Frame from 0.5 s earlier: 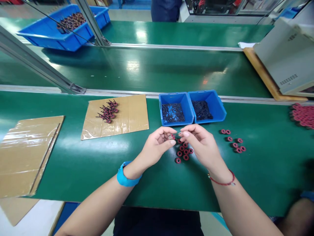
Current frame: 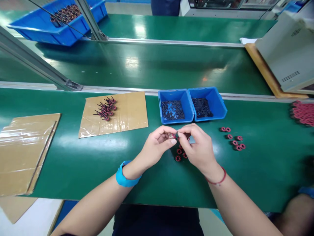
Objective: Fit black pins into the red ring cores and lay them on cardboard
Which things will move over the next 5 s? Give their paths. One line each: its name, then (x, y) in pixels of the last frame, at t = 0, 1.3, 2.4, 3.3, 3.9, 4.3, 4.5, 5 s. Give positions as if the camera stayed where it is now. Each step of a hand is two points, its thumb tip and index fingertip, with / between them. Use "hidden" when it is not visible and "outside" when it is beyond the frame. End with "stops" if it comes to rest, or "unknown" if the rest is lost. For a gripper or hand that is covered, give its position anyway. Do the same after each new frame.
red ring core: (173, 136) (175, 138) (175, 138) (173, 133) (153, 118) (165, 128) (173, 135) (173, 135)
black pin: hidden hidden hidden hidden hidden (171, 123) (183, 131) (183, 133)
left hand: (178, 141)/(176, 134) (179, 140)/(174, 135) (178, 138)/(173, 135) (172, 131)/(172, 134) (151, 115)/(154, 117) (163, 125)/(166, 127) (172, 132)/(174, 134) (173, 133)/(174, 135)
right hand: (180, 133)/(178, 136) (179, 132)/(178, 132) (183, 134)/(182, 138) (192, 119)/(189, 123) (169, 110)/(168, 112) (174, 118)/(178, 119) (184, 128)/(187, 129) (186, 132)/(188, 132)

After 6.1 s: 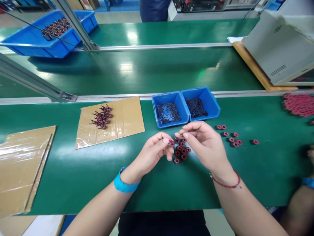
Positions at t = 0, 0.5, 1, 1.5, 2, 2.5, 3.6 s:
red ring core: (171, 142) (172, 143) (155, 127) (155, 128) (168, 139) stops
black pin: hidden hidden hidden (166, 109) (182, 127) (181, 130) (178, 133)
left hand: (171, 137)/(172, 143) (171, 139)/(172, 143) (160, 129)/(160, 125) (160, 128)/(157, 127) (173, 141)/(167, 137) stops
right hand: (183, 134)/(183, 130) (182, 137)/(178, 132) (165, 115)/(161, 112) (166, 109)/(165, 107) (182, 124)/(188, 121) (183, 126)/(186, 123) (182, 130)/(182, 125)

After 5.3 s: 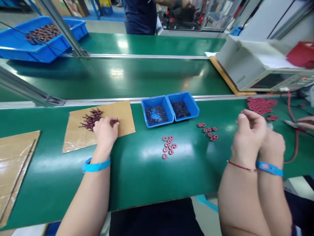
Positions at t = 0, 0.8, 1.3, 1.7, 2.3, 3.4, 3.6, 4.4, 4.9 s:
red ring core: hidden hidden hidden hidden (161, 158) (164, 141) (164, 141) (165, 142) (159, 137)
left hand: (116, 122)/(114, 120) (173, 161)/(168, 132) (170, 159)/(168, 130) (162, 143)/(162, 128) (162, 162)/(161, 160) (165, 141)/(166, 139) (166, 141)/(166, 139) (163, 138)/(169, 145) (158, 134)/(163, 138)
right hand: (238, 115)/(241, 112) (200, 136)/(186, 127) (168, 170)/(177, 139) (167, 170)/(172, 138) (181, 156)/(180, 142) (166, 138)/(164, 137) (166, 139)/(167, 141) (168, 140)/(167, 142) (179, 113)/(176, 113)

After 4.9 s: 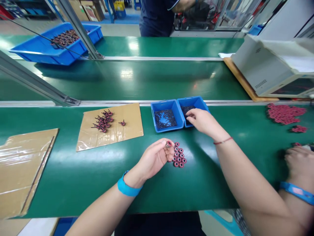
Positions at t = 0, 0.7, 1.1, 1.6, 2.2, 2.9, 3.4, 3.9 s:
red ring core: (168, 144) (169, 144) (171, 145) (173, 148) (176, 149) (175, 149) (174, 147) (172, 146)
black pin: hidden (184, 114) (186, 117) (181, 141) (181, 143) (178, 144) (176, 143) hidden
left hand: (168, 140)/(172, 145) (170, 144)/(170, 143) (172, 145)/(170, 143) (176, 150)/(175, 145) (177, 153)/(177, 147) (176, 153)/(176, 146) (175, 150)/(176, 144) (173, 147)/(175, 141)
right hand: (188, 118)/(186, 118) (186, 113)/(183, 113) (185, 117)/(183, 118) (185, 137)/(185, 137) (184, 140)/(183, 142) (179, 144)/(179, 147) (179, 143)/(176, 144) (178, 145)/(171, 143)

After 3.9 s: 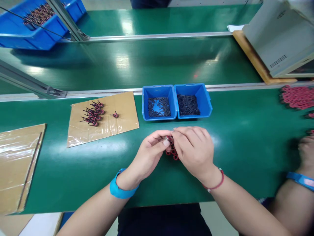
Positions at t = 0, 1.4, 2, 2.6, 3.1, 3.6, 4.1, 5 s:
red ring core: (170, 140) (158, 133) (135, 121) (149, 129) (158, 135) (158, 135) (153, 131) (156, 132)
black pin: hidden hidden (155, 111) (164, 109) (176, 122) (175, 124) (169, 128) (175, 124)
left hand: (170, 141)/(172, 134) (159, 130)/(162, 128) (140, 119)/(141, 119) (153, 127)/(155, 125) (160, 132)/(164, 133) (160, 132)/(164, 133) (157, 131)/(158, 128) (160, 132)/(161, 128)
right hand: (176, 138)/(168, 137) (167, 109)/(164, 109) (159, 110)/(157, 112) (162, 109)/(166, 108) (173, 124)/(174, 123) (172, 125)/(174, 125) (171, 129)/(169, 130) (177, 121)/(178, 122)

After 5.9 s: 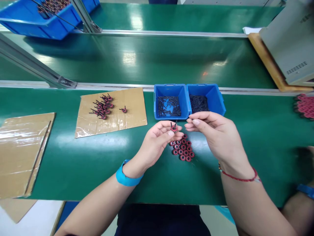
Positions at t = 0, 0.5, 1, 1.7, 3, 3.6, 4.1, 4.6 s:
red ring core: (174, 129) (175, 130) (175, 130) (119, 112) (117, 107) stops
red ring core: hidden hidden hidden hidden (172, 134) (178, 138) (180, 141) (181, 141)
black pin: (189, 120) (186, 123) (183, 127) hidden hidden hidden hidden hidden
black pin: hidden hidden hidden hidden (198, 106) (194, 131) (191, 135) (190, 135)
left hand: (176, 131)/(175, 126) (178, 134)/(172, 128) (178, 135)/(172, 128) (125, 114)/(124, 110) (173, 140)/(173, 136) (179, 138)/(183, 134) (181, 142)/(187, 139) (181, 143)/(187, 139)
right hand: (191, 119)/(190, 118) (188, 121)/(189, 121) (187, 124)/(185, 122) (191, 107)/(189, 108) (199, 107)/(194, 103) (197, 127)/(197, 127) (193, 131)/(195, 133) (192, 132)/(195, 134)

